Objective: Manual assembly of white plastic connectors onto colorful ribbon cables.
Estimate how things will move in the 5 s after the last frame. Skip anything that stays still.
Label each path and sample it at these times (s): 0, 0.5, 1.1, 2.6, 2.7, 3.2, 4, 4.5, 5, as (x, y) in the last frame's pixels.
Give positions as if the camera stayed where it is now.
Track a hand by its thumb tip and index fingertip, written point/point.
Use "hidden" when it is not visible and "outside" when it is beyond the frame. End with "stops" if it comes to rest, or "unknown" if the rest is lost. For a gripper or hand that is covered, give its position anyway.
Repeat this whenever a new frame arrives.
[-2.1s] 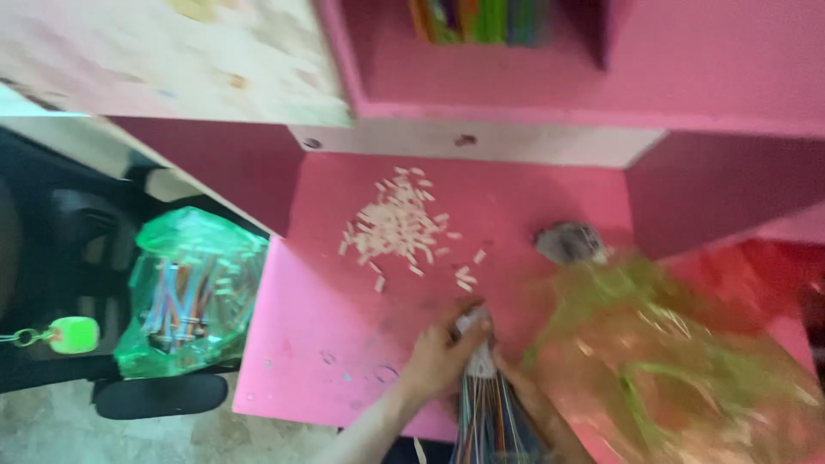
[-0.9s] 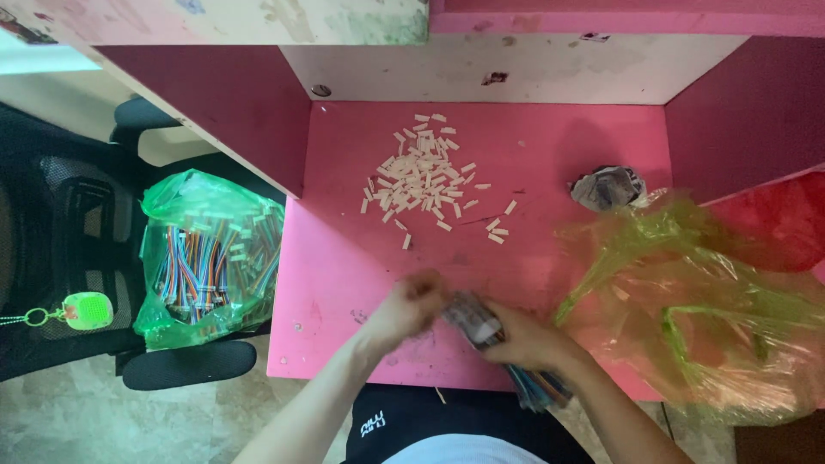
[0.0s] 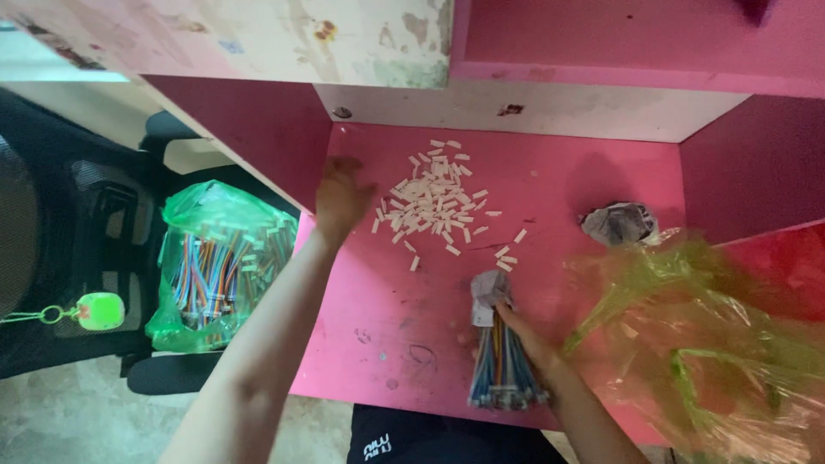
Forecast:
bundle of colorful ribbon cables: (500, 351) (493, 345) (454, 293) (463, 335) stops
crumpled gray paper wrapper: (490, 296) (454, 275) (344, 147) stops
pile of white plastic connectors: (434, 200) (434, 200) (434, 200) (419, 194) (420, 193) (433, 227) stops
handful of white plastic connectors: hidden hidden hidden hidden hidden (509, 210) (462, 355) (475, 363) (473, 369)
colorful ribbon cable: hidden hidden hidden hidden hidden (434, 337) (430, 292) (442, 279) (417, 298)
left hand: (382, 192)/(364, 183) (429, 260)/(429, 251) (399, 175)/(374, 148) (436, 224)/(422, 200) (429, 224)/(418, 202) (442, 361)/(430, 360) (407, 311)/(406, 300) (417, 329)/(432, 308) (426, 312)/(437, 312)
right hand: (496, 306)/(477, 328) (480, 334)/(463, 333) (445, 303)/(477, 257) (447, 239)/(443, 211) (446, 224)/(445, 203) (510, 192)/(499, 196) (440, 318)/(433, 331) (453, 325)/(446, 334) (434, 360)/(440, 373)

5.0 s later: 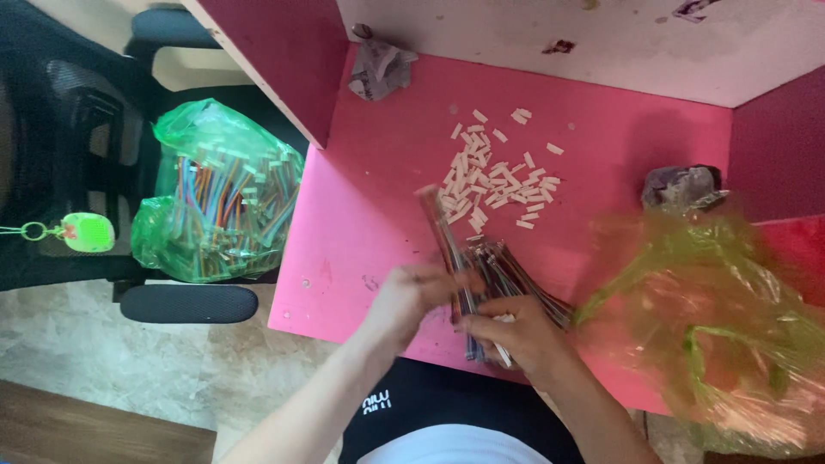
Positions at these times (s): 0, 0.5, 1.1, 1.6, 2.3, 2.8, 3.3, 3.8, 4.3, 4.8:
handful of white plastic connectors: (504, 338) (519, 319) (511, 323) (511, 323) (506, 309) (504, 308) (507, 311) (516, 302) (515, 309) (527, 311)
colorful ribbon cable: (450, 258) (435, 348) (431, 354) (435, 358) (424, 339) (417, 343) (428, 330) (427, 327) stops
white plastic connector: hidden hidden hidden hidden hidden hidden hidden hidden (512, 278) (484, 298)
left hand: (460, 275)/(470, 274) (477, 306)/(484, 310) (474, 305)/(484, 308) (476, 307)/(488, 306) (469, 293)/(483, 298) (459, 306)/(469, 309) (471, 296)/(482, 298) (473, 297)/(483, 300) (472, 296)/(483, 299) (475, 314)/(479, 319)
right hand: (462, 324)/(467, 338) (500, 278)/(487, 291) (489, 279)/(474, 286) (491, 276)/(478, 290) (497, 261)/(469, 272) (497, 275)/(475, 275) (496, 280)/(475, 272) (503, 269)/(490, 269) (495, 277)/(486, 279) (499, 301)/(484, 292)

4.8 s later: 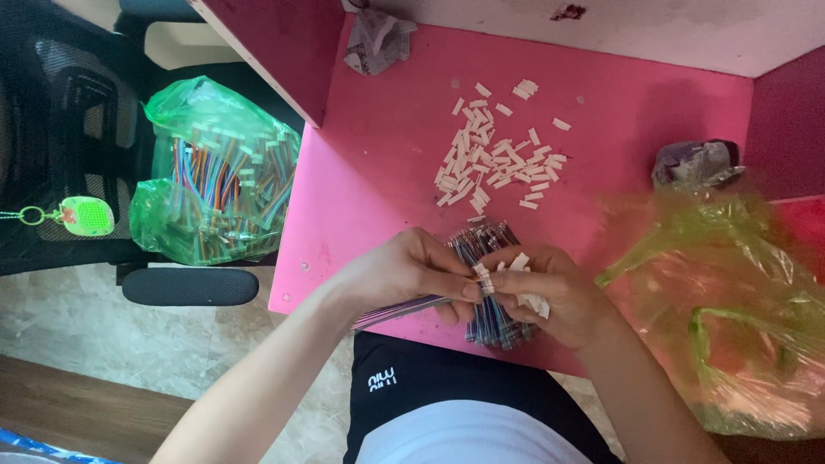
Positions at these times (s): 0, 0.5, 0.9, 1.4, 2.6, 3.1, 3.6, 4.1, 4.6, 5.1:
handful of white plastic connectors: (527, 287) (534, 288) (530, 281) (520, 270) (522, 266) (525, 272) (524, 266) (513, 270) (521, 282) (520, 279)
colorful ribbon cable: (418, 303) (415, 303) (411, 302) (416, 298) (420, 284) (425, 293) (425, 289) (419, 295) (404, 306) (415, 300)
left hand: (473, 290)/(477, 295) (470, 292)/(471, 297) (470, 289)/(470, 296) (473, 285)/(466, 293) (458, 267)/(460, 278) (461, 266)/(457, 277) (466, 263)/(464, 275) (465, 278)/(458, 291) (459, 275)/(458, 283) (459, 268)/(457, 277)
right hand: (498, 277)/(483, 268) (503, 279)/(488, 271) (497, 277)/(484, 270) (485, 277)/(480, 267) (493, 269)/(484, 263) (493, 275)/(486, 267) (497, 268)/(490, 261) (480, 278)/(476, 272) (491, 276)/(480, 272) (489, 278)/(478, 273)

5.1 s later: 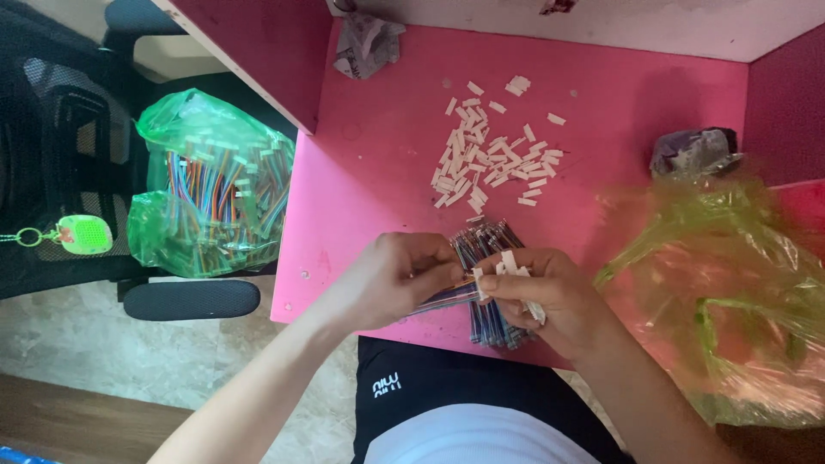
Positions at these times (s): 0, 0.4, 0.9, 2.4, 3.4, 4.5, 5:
handful of white plastic connectors: (521, 281) (517, 270) (513, 270) (570, 270) (557, 354) (541, 315) (562, 302)
colorful ribbon cable: (415, 305) (406, 295) (401, 289) (359, 241) stops
dark multicolored ribbon cable: hidden hidden hidden hidden (494, 273) (389, 166) (389, 166)
colorful ribbon cable: hidden hidden hidden hidden hidden (477, 259) (456, 324)
white plastic connector: (480, 282) (478, 273) (475, 272) (397, 210) stops
left hand: (458, 272)/(457, 281) (461, 267)/(451, 278) (456, 269)/(453, 275) (460, 279)/(442, 277) (456, 273)/(494, 288) (480, 256)/(497, 257) (492, 268)/(497, 272)
right hand: (489, 281)/(479, 276) (485, 278)/(478, 271) (483, 277)/(478, 270) (560, 225)/(547, 226) (514, 317)/(509, 332) (499, 322)/(509, 336) (526, 269)/(500, 277)

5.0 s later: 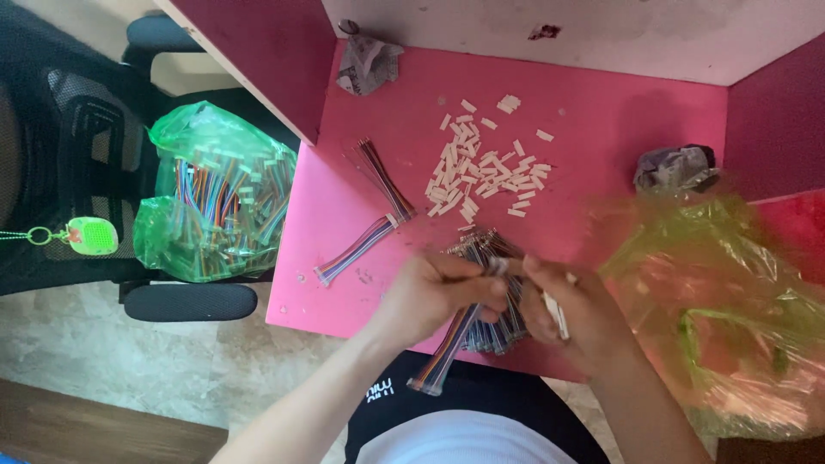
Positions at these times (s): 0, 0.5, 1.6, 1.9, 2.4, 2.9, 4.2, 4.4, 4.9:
handful of white plastic connectors: (557, 311) (542, 308) (537, 318) (542, 320) (534, 318) (531, 319) (524, 300) (519, 313) (535, 325)
colorful ribbon cable: (454, 333) (449, 344) (446, 345) (443, 340) (442, 345) (443, 345) (425, 333) (429, 335) (418, 330)
white plastic connector: hidden hidden hidden hidden hidden hidden hidden (523, 281) (490, 298)
left hand: (488, 278)/(494, 282) (493, 294)/(499, 302) (486, 293)/(494, 300) (481, 287)/(491, 293) (487, 293)/(495, 300) (484, 294)/(492, 301) (462, 289)/(476, 296) (474, 304)/(488, 313) (471, 309)/(478, 319)
right hand: (522, 279)/(496, 287) (516, 258)/(524, 296) (510, 264)/(504, 291) (517, 264)/(511, 289) (506, 262)/(502, 292) (505, 265)/(497, 293) (523, 263)/(491, 266) (495, 278)/(473, 271) (505, 293)/(484, 295)

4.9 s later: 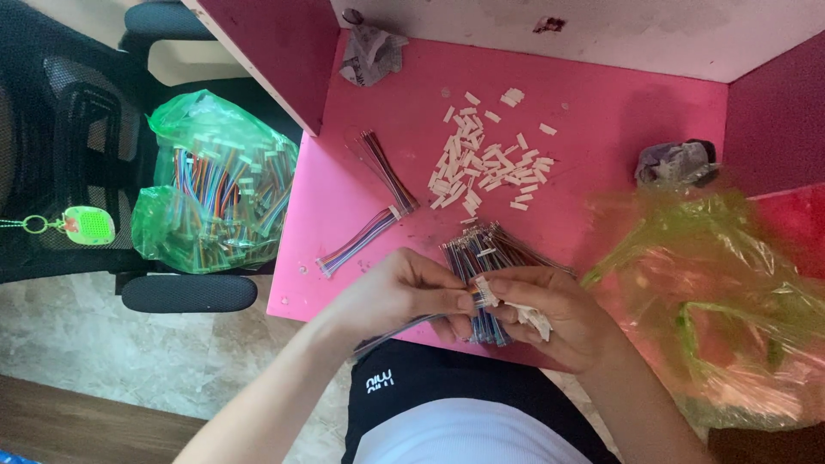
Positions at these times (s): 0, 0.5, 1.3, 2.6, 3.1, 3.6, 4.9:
handful of white plastic connectors: (531, 318) (537, 322) (543, 324) (518, 296) (525, 302) (518, 294) (524, 319)
colorful ribbon cable: (415, 322) (411, 317) (409, 314) (412, 312) (413, 309) (406, 304) (410, 283)
white plastic connector: (487, 291) (488, 292) (491, 300) (474, 288) (482, 299) (478, 288) (487, 274)
left hand: (469, 300)/(475, 311) (466, 302)/(465, 315) (466, 304)/(463, 317) (467, 302)/(460, 314) (469, 303)/(460, 317) (463, 294)/(459, 312) (468, 297)/(468, 278)
right hand: (502, 286)/(481, 288) (505, 285)/(485, 283) (505, 294)/(488, 286) (485, 294)/(477, 288) (491, 296)/(482, 292) (484, 295)/(479, 291) (496, 274)/(490, 276)

